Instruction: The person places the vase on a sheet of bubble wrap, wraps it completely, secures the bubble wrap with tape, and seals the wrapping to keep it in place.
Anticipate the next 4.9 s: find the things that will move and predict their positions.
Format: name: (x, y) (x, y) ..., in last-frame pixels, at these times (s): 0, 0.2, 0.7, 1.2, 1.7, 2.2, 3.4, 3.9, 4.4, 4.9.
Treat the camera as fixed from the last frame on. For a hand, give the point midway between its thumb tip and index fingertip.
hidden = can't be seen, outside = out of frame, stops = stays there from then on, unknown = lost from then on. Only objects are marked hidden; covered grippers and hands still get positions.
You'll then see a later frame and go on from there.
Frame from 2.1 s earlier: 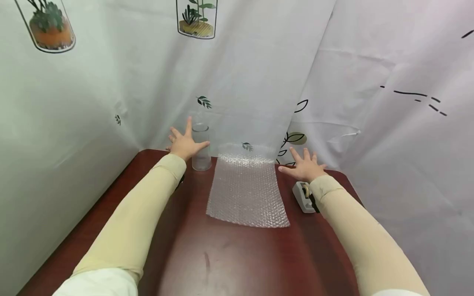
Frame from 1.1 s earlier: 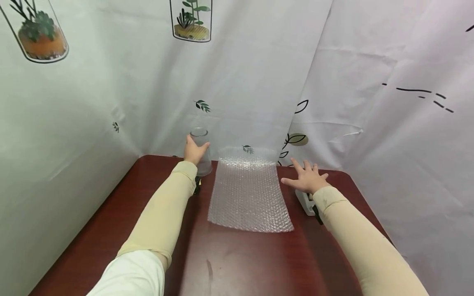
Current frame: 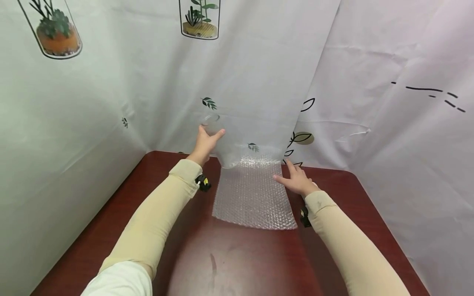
clear glass vase: (221, 141) (227, 146) (240, 152) (251, 159) (251, 160) (253, 168) (255, 188) stops
left hand: (211, 126) (216, 129) (229, 136) (236, 141) (237, 144) (225, 151) (228, 182) (226, 186) (226, 189) (231, 196)
right hand: (279, 168) (276, 168) (277, 163) (274, 164) (268, 166) (275, 170) (277, 188) (277, 192) stops

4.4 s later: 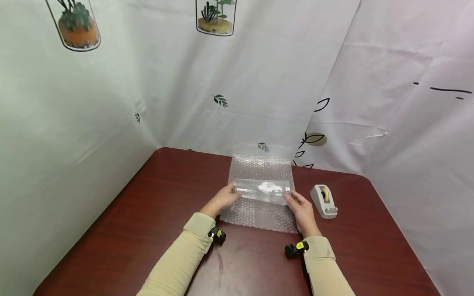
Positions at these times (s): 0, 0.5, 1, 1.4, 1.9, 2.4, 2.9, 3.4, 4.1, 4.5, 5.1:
left hand: (235, 188) (240, 194) (244, 194) (241, 198) (241, 187) (239, 186) (240, 188) (237, 192) (234, 195) stops
right hand: (287, 195) (289, 195) (295, 191) (291, 195) (298, 207) (293, 222) (295, 214) (297, 208) (298, 203) (298, 200) (294, 198)

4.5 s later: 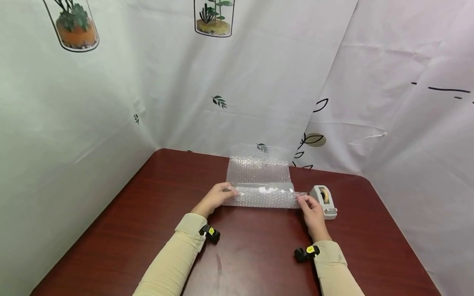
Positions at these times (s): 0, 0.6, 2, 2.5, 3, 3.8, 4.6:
right hand: (297, 201) (294, 199) (297, 203) (296, 202) (295, 201) (292, 198) (286, 199)

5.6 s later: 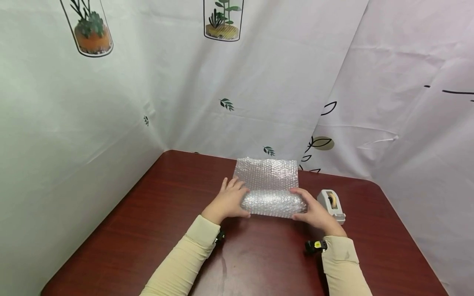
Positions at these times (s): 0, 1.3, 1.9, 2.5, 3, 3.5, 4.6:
bubble wrap sheet: (267, 191) (265, 197) (265, 197) (265, 197) (266, 197) (269, 196) (268, 200)
left hand: (247, 205) (243, 214) (244, 213) (244, 209) (243, 204) (253, 201) (251, 206)

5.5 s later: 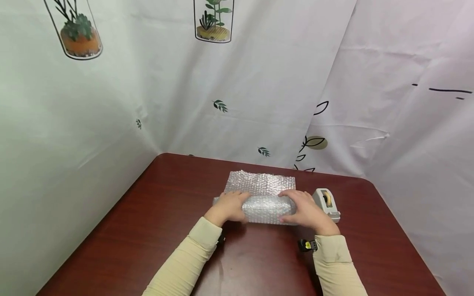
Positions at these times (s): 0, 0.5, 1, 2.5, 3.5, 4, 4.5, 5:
left hand: (246, 209) (243, 208) (244, 206) (248, 203) (243, 209) (243, 198) stops
right hand: (277, 210) (278, 212) (277, 209) (282, 200) (278, 207) (278, 202) (281, 197) (283, 193)

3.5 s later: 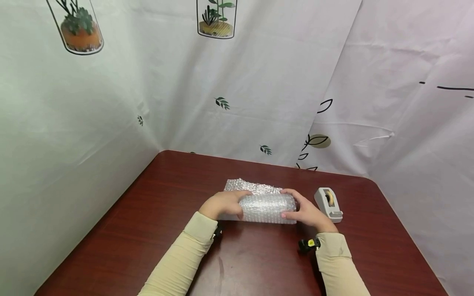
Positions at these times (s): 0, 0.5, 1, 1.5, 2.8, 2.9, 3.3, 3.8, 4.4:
left hand: (244, 207) (244, 197) (245, 198) (244, 196) (241, 201) stops
right hand: (279, 205) (280, 200) (283, 196) (285, 192) (279, 202) (279, 202) (278, 202) (276, 208) (276, 203)

